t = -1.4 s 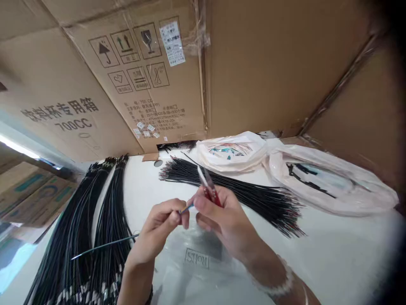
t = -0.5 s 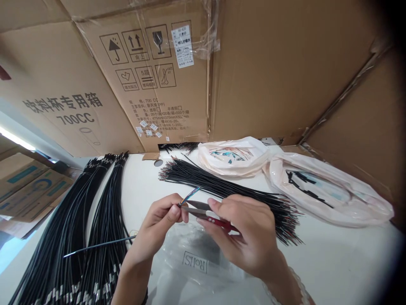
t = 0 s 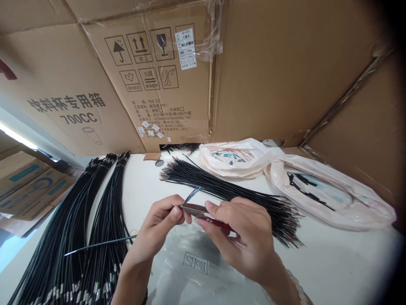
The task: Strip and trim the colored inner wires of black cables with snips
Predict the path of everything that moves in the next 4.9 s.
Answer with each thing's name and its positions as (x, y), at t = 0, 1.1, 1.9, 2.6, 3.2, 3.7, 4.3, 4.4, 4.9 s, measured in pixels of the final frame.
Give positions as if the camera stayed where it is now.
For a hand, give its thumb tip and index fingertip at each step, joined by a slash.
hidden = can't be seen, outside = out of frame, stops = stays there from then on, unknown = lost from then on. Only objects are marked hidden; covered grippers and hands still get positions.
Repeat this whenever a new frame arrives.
red-handled snips: (211, 218) (202, 221) (198, 222) (200, 225) (200, 225) (201, 225) (204, 227) (204, 227) (201, 227)
black cable with colored inner wires: (181, 206) (178, 216) (175, 218) stops
left hand: (176, 208)/(186, 222) (173, 218)/(181, 241) (171, 220)/(181, 244) (170, 222)/(181, 245) (178, 221)/(190, 230) (178, 219)/(188, 231) (177, 221)/(187, 230) (178, 220)/(186, 230) (179, 219)/(188, 218)
right hand: (201, 216)/(208, 222) (198, 222)/(206, 227) (195, 223)/(201, 224) (200, 224)/(205, 226) (203, 224)/(208, 228) (198, 225)/(206, 230) (195, 229)/(206, 231) (195, 228)/(205, 231) (198, 229)/(203, 225)

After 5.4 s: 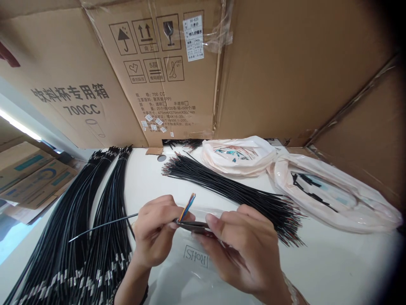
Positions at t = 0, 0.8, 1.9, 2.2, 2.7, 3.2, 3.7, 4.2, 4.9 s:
red-handled snips: (202, 227) (202, 228) (203, 234) (204, 234) (210, 262) (205, 259) (203, 261) (204, 248) (213, 247)
black cable with colored inner wires: (176, 222) (176, 224) (185, 233) (184, 237) (183, 247) (180, 251) (178, 251) (183, 239) (172, 235)
left hand: (180, 221)/(193, 219) (180, 223)/(192, 222) (181, 235)/(184, 238) unknown
right hand: (201, 229)/(207, 223) (203, 227)/(207, 223) (192, 232)/(201, 240) (195, 232)/(203, 239) (196, 261)/(209, 268) (194, 256)/(206, 266) (194, 256)/(202, 264) (194, 246)/(208, 258) (202, 239)/(211, 241)

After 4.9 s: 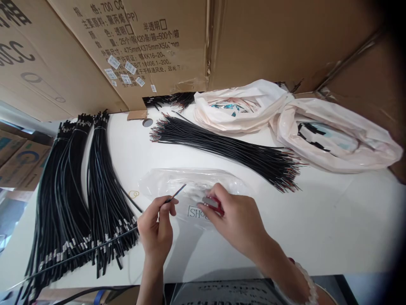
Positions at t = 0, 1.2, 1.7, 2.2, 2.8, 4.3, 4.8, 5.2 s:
red-handled snips: (213, 204) (200, 220) (201, 221) (204, 220) (204, 217) (201, 225) (203, 223) (199, 211)
black cable with colored inner wires: (169, 200) (169, 209) (169, 209) (171, 212) (173, 214) (175, 217) (178, 215) (178, 206)
left hand: (167, 200)/(176, 203) (165, 209)/(171, 212) (165, 209)/(170, 212) (169, 211)/(176, 214) (170, 213)/(174, 231) (169, 220)/(178, 234) (172, 218)/(177, 235) (176, 210)/(176, 224)
right hand: (201, 199)/(211, 199) (184, 223)/(199, 219) (188, 220)/(203, 221) (191, 226)/(205, 217) (196, 220)/(208, 215) (190, 225)/(199, 226) (191, 222)/(204, 230) (188, 211)/(201, 218)

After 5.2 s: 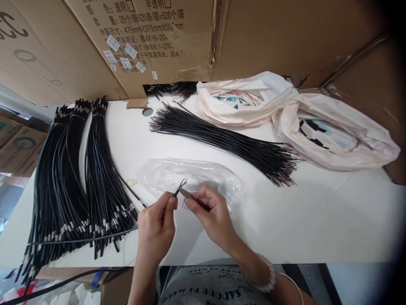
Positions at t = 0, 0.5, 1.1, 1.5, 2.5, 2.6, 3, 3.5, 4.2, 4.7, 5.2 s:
red-handled snips: (195, 199) (200, 192) (204, 201) (201, 203) (193, 206) (193, 206) (195, 198) (194, 173) (202, 197) (196, 200) (173, 233)
black cable with colored inner wires: (175, 194) (186, 186) (170, 192) (167, 198) (169, 212) (169, 212) (171, 205) (176, 224) (168, 205) (153, 225) (150, 236)
left hand: (173, 198)/(173, 211) (181, 190)/(181, 197) (166, 190)/(172, 211) (167, 197)/(158, 223) (169, 211)/(150, 237) (169, 211)/(150, 237) (171, 207)/(156, 227) (181, 188)/(168, 196) (167, 205)/(181, 207) (152, 225)/(168, 226) (146, 231)/(165, 234)
right hand: (185, 198)/(198, 206) (191, 187)/(202, 198) (190, 203)/(204, 204) (188, 205)/(201, 207) (181, 212)/(192, 211) (182, 212)/(194, 211) (183, 204)/(197, 204) (186, 177)/(192, 176) (202, 196)/(205, 193) (178, 216)/(198, 204) (167, 263)/(187, 232)

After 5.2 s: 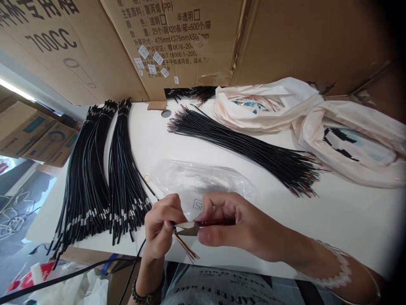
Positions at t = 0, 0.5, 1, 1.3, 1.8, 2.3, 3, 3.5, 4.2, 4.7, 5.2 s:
red-handled snips: (198, 225) (199, 229) (207, 234) (219, 236) (232, 224) (220, 222) (215, 223) (211, 222) (210, 190) (208, 205) (209, 196)
black cable with colored inner wires: (173, 227) (173, 228) (173, 231) (182, 236) (198, 231) (187, 227) (186, 222) (184, 216) (188, 196) (172, 196) (158, 195)
left hand: (171, 222)/(186, 227) (170, 224)/(186, 230) (170, 223)/(185, 234) (179, 230)/(188, 241) (197, 226)/(201, 234) (185, 227)/(195, 231) (181, 218)/(190, 228) (181, 212)/(190, 222) (192, 190)/(191, 209) (173, 192)/(172, 216) (161, 192)/(155, 219)
right hand: (196, 250)/(209, 227) (190, 261)/(214, 234) (196, 254)/(220, 242) (208, 250)/(232, 245) (228, 234)/(241, 232) (212, 240)/(226, 225) (208, 240)/(227, 227) (204, 243)/(222, 228) (204, 192)/(219, 199) (201, 205)/(213, 205) (199, 197)/(208, 195)

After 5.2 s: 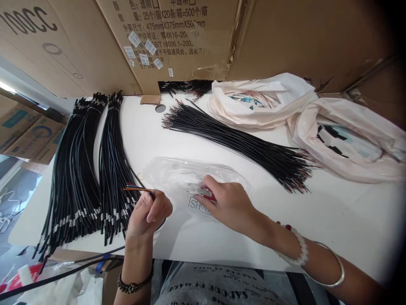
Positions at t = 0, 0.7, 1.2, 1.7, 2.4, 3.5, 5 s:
red-handled snips: (204, 194) (196, 218) (198, 224) (200, 227) (204, 222) (207, 224) (207, 181)
black cable with colored inner wires: (151, 194) (171, 215) (172, 218) (173, 219) (174, 216) (177, 218) (186, 188)
left hand: (153, 191)/(148, 218) (169, 211)/(181, 220) (170, 216)/(175, 228) (170, 217)/(176, 225) (177, 215)/(183, 225) (177, 216)/(186, 228) (187, 188)/(188, 206)
right hand: (194, 195)/(204, 193) (188, 239)/(208, 225) (187, 251)/(211, 232) (192, 243)/(216, 238) (195, 232)/(218, 235) (198, 237)/(224, 235) (205, 176)/(212, 188)

